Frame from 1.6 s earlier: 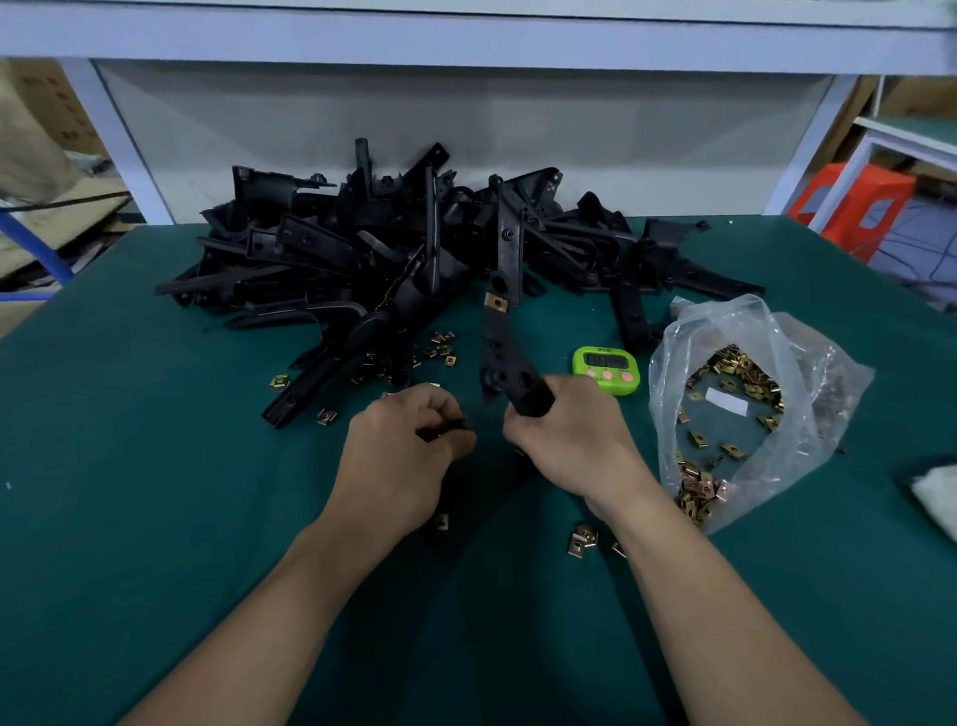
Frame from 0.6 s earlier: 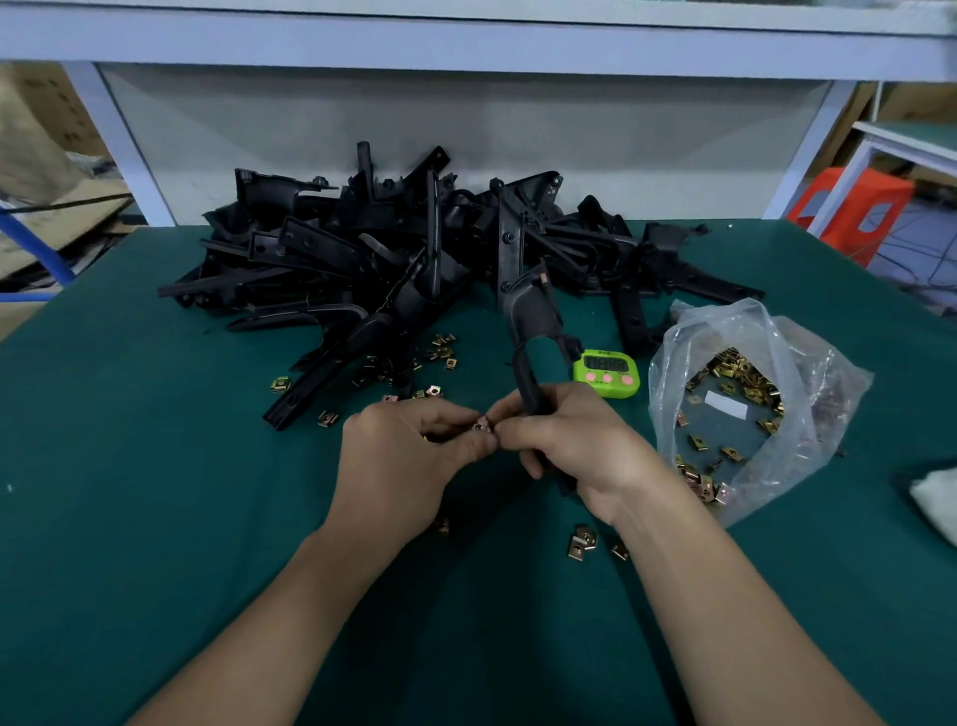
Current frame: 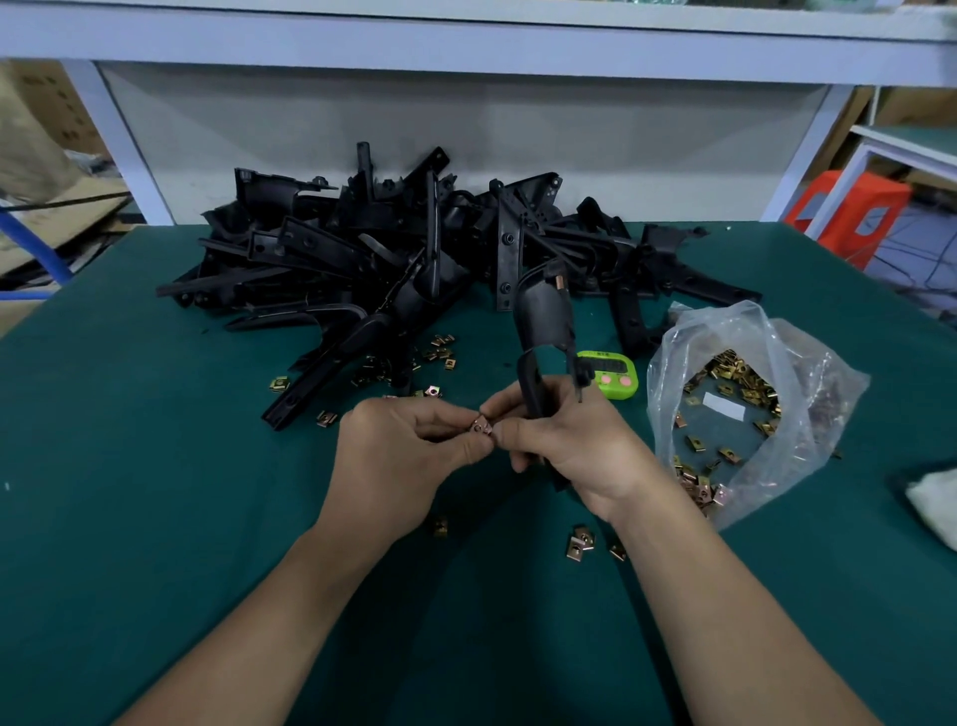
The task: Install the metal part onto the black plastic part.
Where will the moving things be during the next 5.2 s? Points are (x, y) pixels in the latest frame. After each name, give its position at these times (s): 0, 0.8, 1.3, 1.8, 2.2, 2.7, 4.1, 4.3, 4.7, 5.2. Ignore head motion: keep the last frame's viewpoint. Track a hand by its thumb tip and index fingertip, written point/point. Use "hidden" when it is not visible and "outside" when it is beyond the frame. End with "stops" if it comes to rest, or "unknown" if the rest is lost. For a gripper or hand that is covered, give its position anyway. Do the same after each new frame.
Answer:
black plastic bracket: (544, 341) (509, 389) (524, 385) (528, 380) (528, 384) (530, 382) (506, 386) (512, 386) (517, 393) (511, 387)
small brass clip: (481, 425) (462, 400) (458, 398) (460, 408) (477, 416) (477, 417) (451, 410) (453, 410) (457, 411) (461, 412)
left hand: (492, 438)/(489, 421) (457, 407)/(473, 378) (471, 412)/(465, 392) (460, 416)/(467, 404) (484, 425)/(478, 416) (477, 424)/(477, 403) (481, 403)/(466, 446) (455, 391)/(474, 441) (464, 411)/(461, 467) (499, 408)/(483, 459)
right hand: (486, 431)/(488, 421) (534, 437)/(528, 428) (561, 423)/(546, 410) (560, 419)/(548, 410) (568, 423)/(547, 405) (577, 416)/(554, 399) (553, 437)/(548, 432) (553, 440)/(547, 431) (556, 440)/(545, 427) (548, 435)/(546, 427)

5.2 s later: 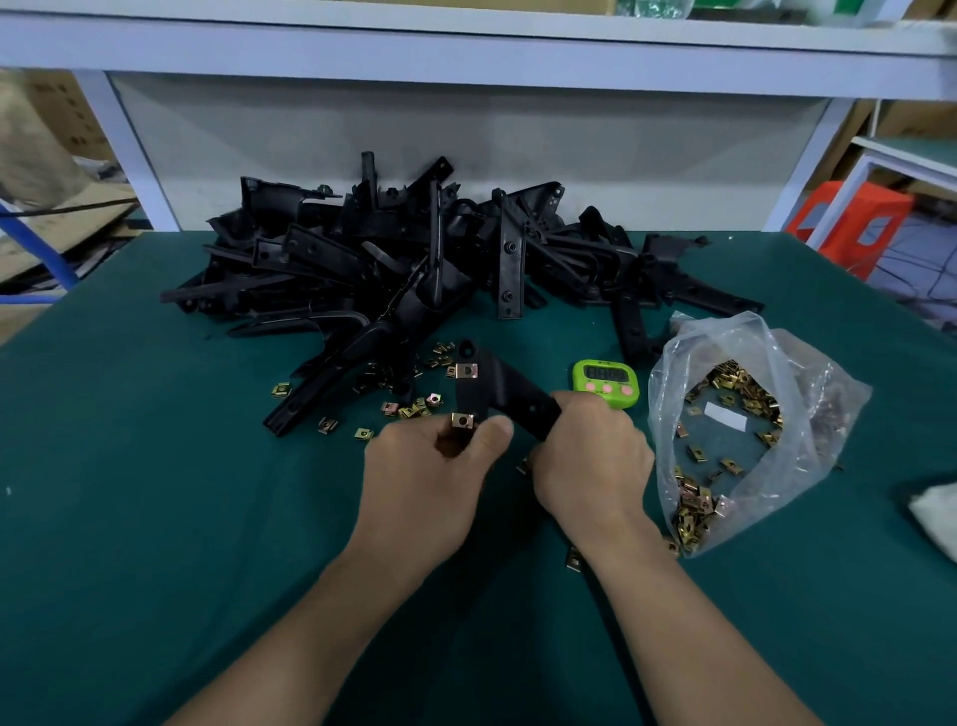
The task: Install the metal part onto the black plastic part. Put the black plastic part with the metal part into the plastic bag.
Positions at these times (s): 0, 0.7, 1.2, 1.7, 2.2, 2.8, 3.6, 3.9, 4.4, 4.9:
black plastic bracket: (511, 395) (491, 405) (506, 400) (498, 402) (496, 395) (550, 371) outside outside hidden hidden
small brass clip: (462, 421) (448, 442) (463, 419) (455, 422) (447, 424) (470, 351) hidden hidden hidden hidden
left hand: (499, 416)/(483, 468) (475, 429)/(438, 496) (472, 419)/(469, 461) (463, 415)/(458, 458) (473, 418)/(456, 468) (492, 338)/(482, 343) outside outside outside (468, 358)/(488, 362)
right hand: (548, 444)/(547, 436) (551, 447)/(545, 445) (547, 451)/(553, 448) (550, 449)/(554, 449) (547, 442)/(542, 442) (558, 445)/(553, 367) outside outside outside (586, 339)/(579, 296)

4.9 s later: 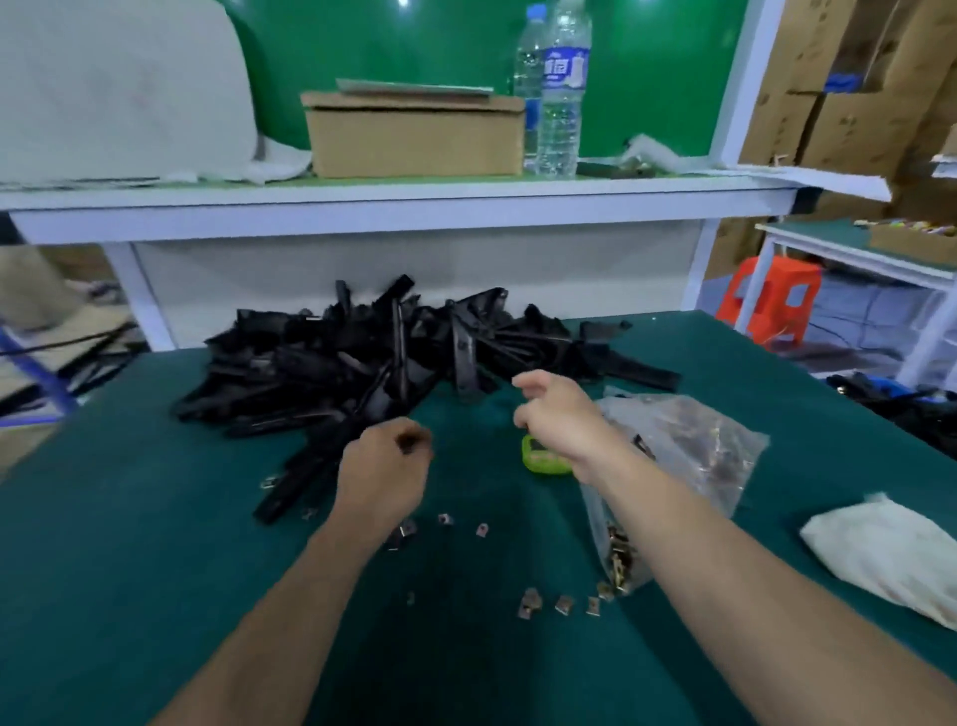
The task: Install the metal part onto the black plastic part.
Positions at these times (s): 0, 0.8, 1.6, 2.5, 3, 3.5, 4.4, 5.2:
black plastic bracket: (464, 349) (467, 337) (468, 472) (468, 479) (472, 476) (474, 478) (468, 484) (451, 488)
small brass clip: hidden hidden (392, 482) (391, 484) (402, 483) (414, 483) (409, 479) hidden
left hand: (422, 441)/(438, 443) (405, 495)/(406, 471) (380, 482)/(390, 486) (386, 490)/(390, 466) (395, 479)/(399, 468) (399, 474)/(410, 483) (397, 471)/(404, 477) (427, 484)/(404, 460)
right hand: (518, 417)/(511, 382) (469, 375)/(485, 352) (492, 507)/(498, 484) (481, 508)/(474, 488) (488, 504)/(485, 488) (499, 502)/(498, 488) (496, 509)/(491, 490) (508, 512)/(495, 502)

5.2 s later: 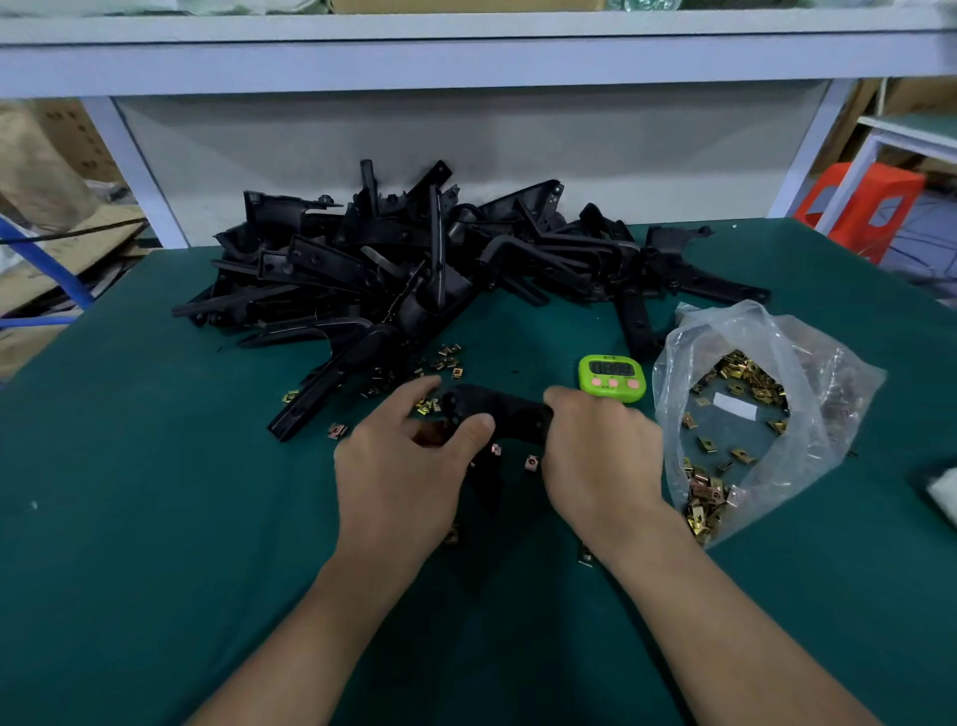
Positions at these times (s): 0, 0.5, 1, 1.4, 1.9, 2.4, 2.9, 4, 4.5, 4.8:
black plastic bracket: (505, 415) (498, 418) (545, 392) (544, 395) (512, 420) (546, 366) (550, 390) (543, 398) (535, 401) (533, 399)
small brass clip: hidden hidden (512, 353) (509, 356) (479, 380) (557, 307) (523, 359) (498, 392) (490, 393) (488, 386)
small brass clip: (495, 449) (495, 449) (495, 449) (495, 449) (494, 441) (494, 433) (493, 423) (499, 444) (493, 437) (489, 433)
left hand: (482, 410)/(453, 380) (460, 404)/(432, 342) (473, 466)/(478, 455) (443, 415)/(455, 438) (437, 442)/(450, 418) (514, 466)/(517, 437) (499, 432)/(494, 413) (497, 443)/(502, 438) (494, 438)/(496, 420) (505, 430)/(490, 412)
right hand: (570, 445)/(558, 434) (552, 449)/(548, 439) (566, 431)/(564, 413) (566, 431)/(566, 419) (513, 452)/(529, 451) (493, 440)/(510, 452) (552, 413)/(566, 422) (577, 417)/(571, 416) (592, 421)/(573, 420) (585, 426)/(576, 428)

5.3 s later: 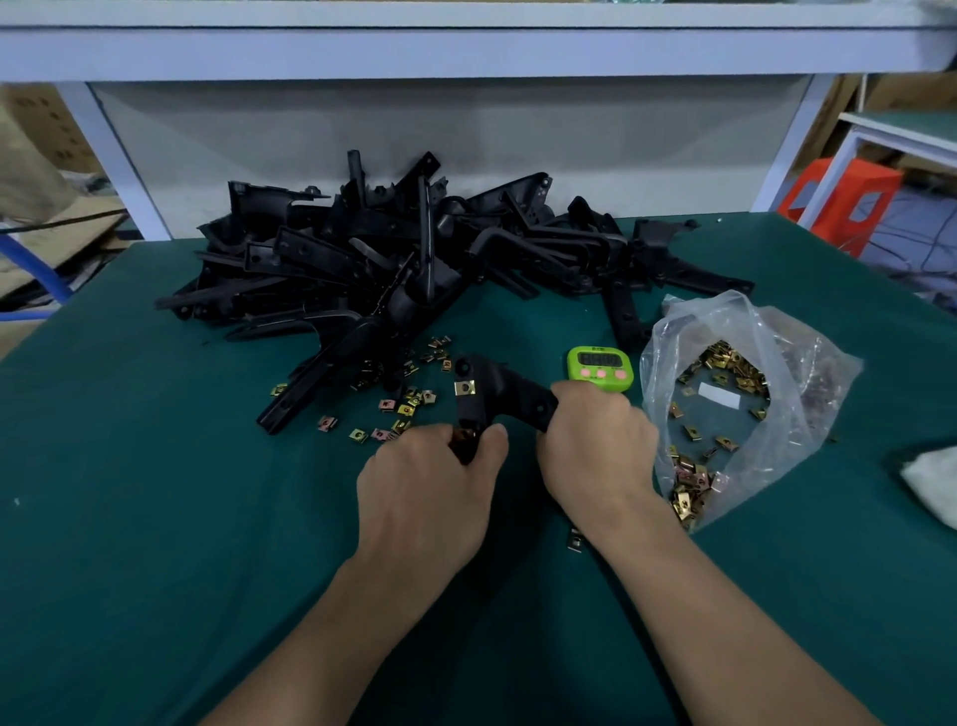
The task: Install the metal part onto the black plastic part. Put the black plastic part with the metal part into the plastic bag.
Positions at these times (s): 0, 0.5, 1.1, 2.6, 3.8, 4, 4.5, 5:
black plastic bracket: (511, 397) (511, 395) (535, 360) hidden hidden hidden hidden hidden
black plastic bracket: (514, 244) (514, 244) (514, 244) hidden (511, 230) (517, 214) (484, 407) (494, 384)
small brass clip: (465, 386) (465, 383) (469, 319) hidden hidden hidden hidden hidden
small brass clip: (465, 436) (468, 432) (458, 370) hidden hidden hidden hidden hidden
left hand: (497, 419)/(459, 488) (493, 418)/(468, 483) (472, 368)/(480, 402) outside (448, 389)/(478, 382) (443, 359)/(448, 330) (436, 373)/(447, 343) (415, 392)/(430, 383)
right hand: (562, 419)/(559, 428) (553, 421)/(555, 426) (547, 435)/(574, 428) outside (557, 275)/(536, 259) (548, 192)/(525, 179) (541, 329)/(485, 349) (499, 434)/(487, 395)

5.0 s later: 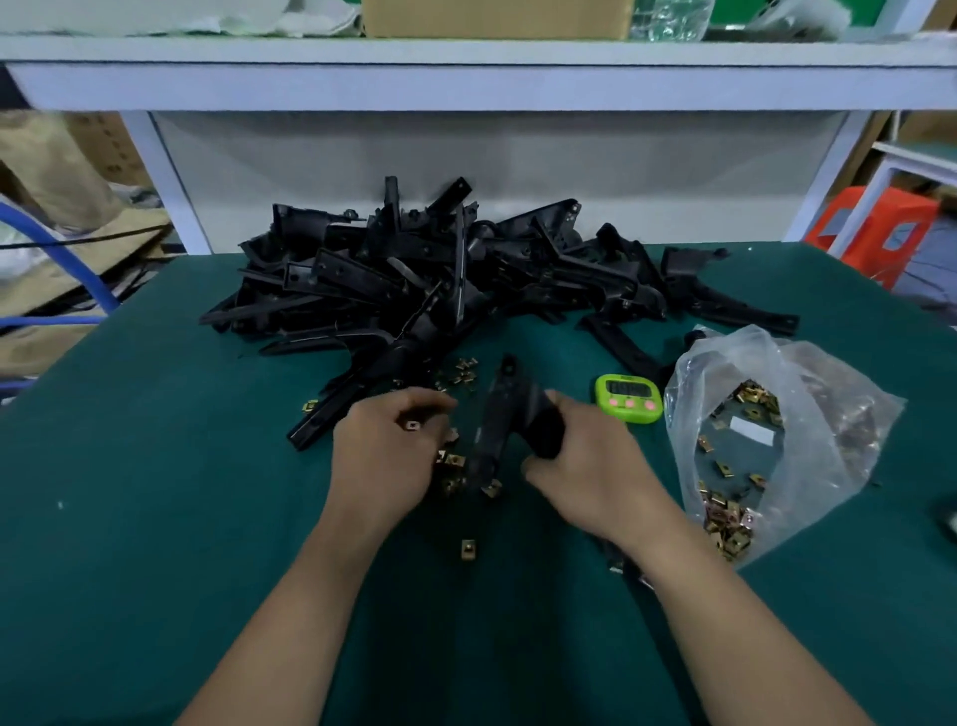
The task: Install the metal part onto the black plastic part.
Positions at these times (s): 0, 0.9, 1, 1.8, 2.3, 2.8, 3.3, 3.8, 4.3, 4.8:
black plastic bracket: (526, 415) (544, 418) (545, 417) (546, 412) (539, 419) (532, 427) (523, 447) (521, 449) (515, 450) (519, 435)
small brass clip: hidden (456, 427) (456, 426) (464, 416) (470, 408) (470, 408) (477, 419) (482, 428) (490, 428) (478, 420)
left hand: (443, 416)/(458, 408) (455, 437)/(456, 442) (448, 422)/(454, 434) (446, 411)/(466, 391) (466, 411)/(472, 406) (460, 395)/(473, 411) (468, 406)/(477, 419) (472, 413)/(481, 420) (480, 411)/(485, 414) (510, 417)/(484, 465)
right hand: (526, 462)/(514, 422) (542, 463)/(553, 449) (542, 464)/(552, 449) (549, 452)/(555, 413) (540, 463)/(539, 433) (536, 470)/(532, 441) (540, 485)/(515, 448) (552, 484)/(531, 456) (544, 483)/(549, 468) (530, 475)/(541, 458)

